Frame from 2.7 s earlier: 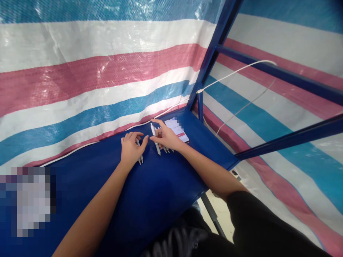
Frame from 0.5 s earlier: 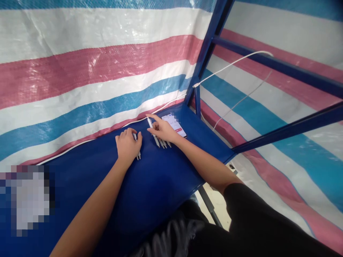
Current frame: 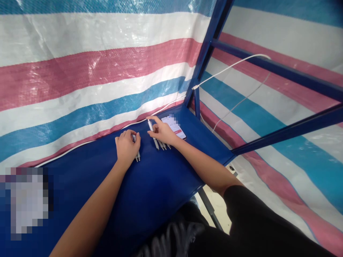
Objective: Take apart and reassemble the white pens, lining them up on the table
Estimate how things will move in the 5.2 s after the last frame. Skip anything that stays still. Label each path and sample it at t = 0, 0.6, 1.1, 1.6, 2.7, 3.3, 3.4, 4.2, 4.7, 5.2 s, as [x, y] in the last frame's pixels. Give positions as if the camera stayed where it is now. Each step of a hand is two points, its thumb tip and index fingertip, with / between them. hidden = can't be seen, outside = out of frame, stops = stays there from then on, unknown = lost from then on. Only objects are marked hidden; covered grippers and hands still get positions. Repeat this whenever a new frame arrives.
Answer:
white pen with grey grip: [137, 145] [137, 145] [137, 145] [137, 146] [139, 133] [151, 126] [150, 126] [149, 131] stops
left hand: [138, 133]/[136, 137] [137, 134]/[136, 136] [138, 135]/[138, 137] [138, 137]/[136, 134] [132, 129]/[128, 125] [151, 143]/[154, 142] [146, 138]/[146, 134] [142, 136]/[142, 131] [138, 135]/[140, 137] [138, 133]/[140, 136]
right hand: [149, 133]/[146, 119] [149, 133]/[145, 120] [151, 131]/[148, 120] [151, 134]/[146, 126] [141, 142]/[151, 147] [150, 131]/[161, 138] [150, 132]/[160, 139] [153, 116]/[164, 132] [150, 123]/[163, 132] [154, 126]/[161, 130]

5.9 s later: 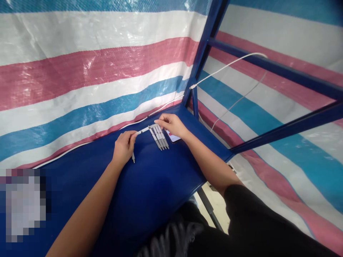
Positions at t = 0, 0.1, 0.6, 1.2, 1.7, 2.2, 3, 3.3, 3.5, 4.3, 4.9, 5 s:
left hand: [136, 134]/[139, 134] [138, 134]/[139, 135] [140, 134]/[142, 141] [139, 134]/[143, 138] [138, 133]/[141, 137] [137, 133]/[141, 137] [138, 134]/[141, 138] [139, 134]/[141, 139] [139, 134]/[141, 139] [137, 134]/[140, 138] [141, 135]/[140, 134] [141, 135]/[141, 134]
right hand: [153, 120]/[162, 126] [154, 119]/[161, 123] [156, 123]/[162, 124] [164, 115]/[168, 114] [166, 113]/[168, 110] [167, 110]/[170, 109] [159, 118]/[161, 116] [156, 121]/[159, 119] [156, 122]/[158, 120] [155, 120]/[164, 128] [155, 122]/[164, 133] [156, 122]/[164, 131]

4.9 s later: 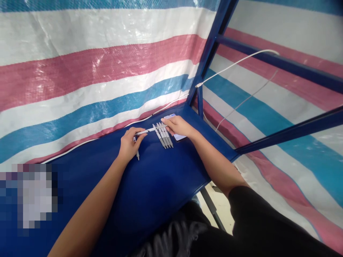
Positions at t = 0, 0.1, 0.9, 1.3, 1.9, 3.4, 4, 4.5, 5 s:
white pen with grey grip: [150, 130] [150, 130] [150, 132] [148, 133] [144, 131] [153, 135] [153, 134] [153, 138] [157, 138]
left hand: [145, 132]/[144, 131] [145, 133]/[145, 131] [146, 134]/[144, 134] [146, 134]/[144, 132] [143, 119]/[139, 113] [154, 125]/[148, 121] [154, 125]/[149, 121] [154, 126]/[149, 122] [154, 129]/[151, 122]
right hand: [159, 119]/[168, 130] [160, 119]/[168, 129] [157, 130]/[166, 133] [157, 130]/[170, 140] [156, 121]/[163, 134] [173, 102]/[174, 117] [174, 102]/[175, 117] [174, 102]/[175, 116] [172, 104]/[173, 118]

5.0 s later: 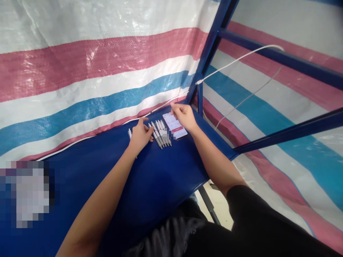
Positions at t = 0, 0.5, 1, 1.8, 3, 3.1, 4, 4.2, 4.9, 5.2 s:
white pen with grey grip: [131, 138] [132, 143] [139, 130] [146, 133] [145, 131] stops
left hand: [153, 128]/[149, 120] [135, 133]/[127, 125] [131, 120]/[126, 119] [138, 136]/[140, 136] [137, 133]/[138, 140] [137, 133]/[138, 140] [143, 137]/[143, 140] stops
right hand: [170, 101]/[172, 116] [165, 106]/[169, 119] [141, 139]/[151, 145] [150, 125]/[164, 134] [153, 129]/[157, 130] [154, 127]/[159, 130] [157, 118]/[159, 111] [162, 111]/[165, 104] [162, 111]/[165, 104] [154, 123]/[154, 118]

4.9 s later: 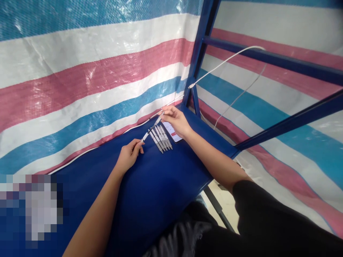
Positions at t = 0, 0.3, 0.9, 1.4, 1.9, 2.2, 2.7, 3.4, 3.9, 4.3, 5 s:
white pen with grey grip: [146, 136] [147, 137] [142, 141] [141, 139] [138, 139] [139, 135] [148, 143] [148, 144] [149, 145] [150, 146] [146, 146]
left hand: [141, 143]/[144, 145] [142, 143]/[143, 146] [140, 142]/[138, 141] [140, 143]/[137, 140] [135, 136]/[129, 136] [134, 129]/[122, 131] [143, 130]/[137, 132] [145, 130]/[140, 131] [146, 131]/[142, 132] [147, 132]/[143, 133] [143, 133]/[140, 134]
right hand: [160, 117]/[162, 111] [153, 129]/[152, 125] [148, 136]/[155, 142] [148, 139]/[151, 136] [145, 140]/[153, 149] [158, 120]/[165, 127] [160, 125]/[166, 130] [162, 139]/[171, 142] [164, 144]/[169, 143] [163, 145]/[168, 143] [158, 145]/[164, 143]

